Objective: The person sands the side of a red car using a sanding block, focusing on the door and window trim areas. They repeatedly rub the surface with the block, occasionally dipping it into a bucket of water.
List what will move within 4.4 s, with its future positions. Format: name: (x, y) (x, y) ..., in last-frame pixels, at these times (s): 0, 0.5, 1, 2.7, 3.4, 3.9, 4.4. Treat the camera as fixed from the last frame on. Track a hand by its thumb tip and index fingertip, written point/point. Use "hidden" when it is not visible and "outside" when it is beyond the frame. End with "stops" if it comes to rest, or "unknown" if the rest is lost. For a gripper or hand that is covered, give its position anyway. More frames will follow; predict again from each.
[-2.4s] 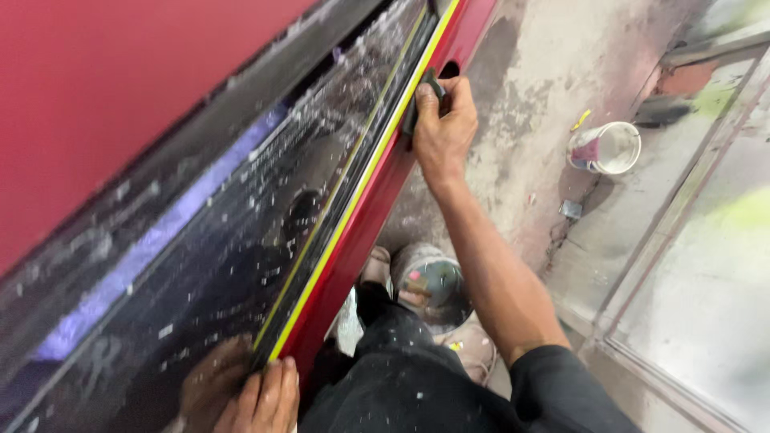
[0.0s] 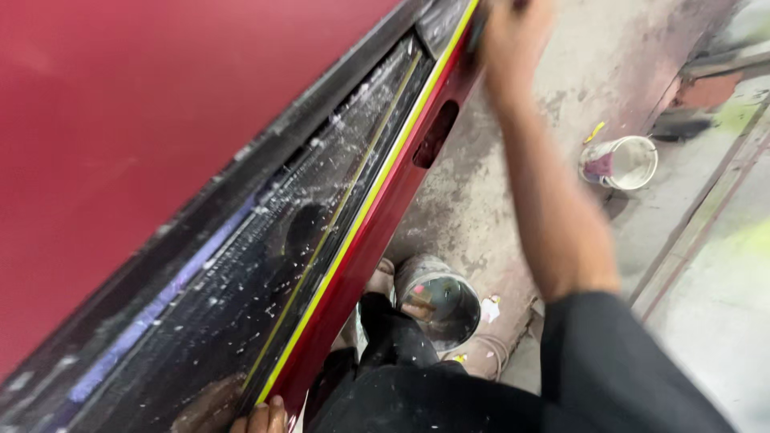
dark sanding block: (479, 28) hidden hidden hidden (425, 118) (453, 62) (465, 36)
left hand: (280, 406)/(277, 400) (282, 416)/(270, 404) (275, 412)/(278, 410) (249, 408)/(269, 373) (293, 399)/(281, 391) (256, 350)/(265, 337) (244, 360)/(264, 338)

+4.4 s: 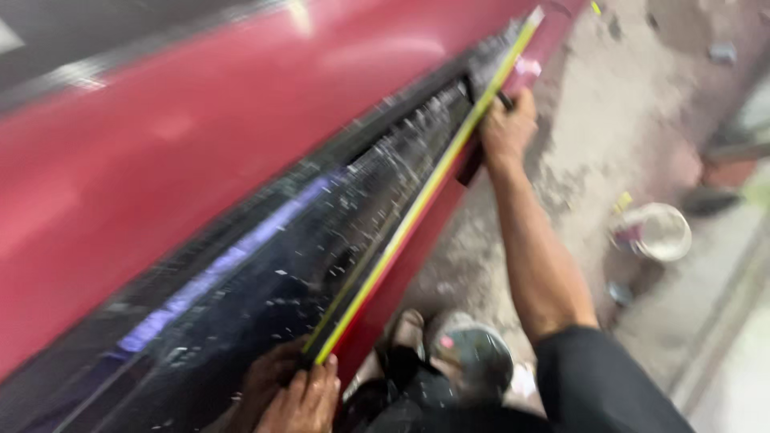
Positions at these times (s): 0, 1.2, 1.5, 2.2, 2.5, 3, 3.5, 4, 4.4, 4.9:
dark sanding block: (497, 106) (431, 195) (374, 287) (442, 185) (449, 187) (425, 210) (519, 55) (524, 48) (530, 48) (507, 93)
left hand: (292, 360)/(311, 344) (321, 401)/(307, 377) (314, 408)/(302, 385) (318, 411)/(305, 391) (321, 411)/(305, 392) (317, 407)/(306, 385) (407, 285)/(399, 265) (414, 267)/(412, 242) (423, 265)/(414, 240) (428, 259)/(418, 234)
right hand: (492, 112)/(497, 114) (431, 203)/(432, 203) (395, 263)/(398, 259) (455, 171)/(463, 157) (460, 176)/(462, 171) (431, 197)/(440, 197) (519, 53)/(526, 53) (522, 53)/(532, 49) (528, 43)/(534, 39) (528, 64)/(532, 55)

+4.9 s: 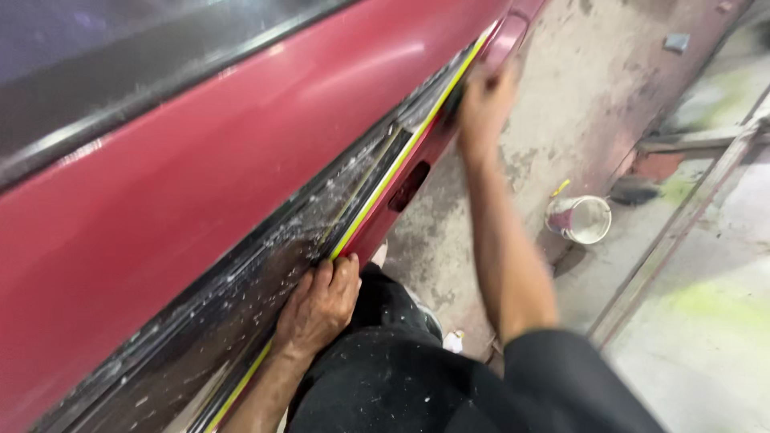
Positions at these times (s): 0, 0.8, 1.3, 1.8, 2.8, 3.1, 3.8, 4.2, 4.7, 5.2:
dark sanding block: (458, 94) (463, 98) (410, 179) (411, 174) (439, 132) (426, 145) (482, 62) (483, 67) (470, 84) (436, 142)
right hand: (484, 65)/(489, 55) (477, 75)/(483, 70) (442, 139)/(446, 125) (435, 136)/(442, 129) (460, 102)/(459, 100) (447, 115)/(449, 112) (485, 62)/(492, 59) (491, 51)/(494, 46) (488, 58)/(493, 60) (456, 111)/(460, 108)

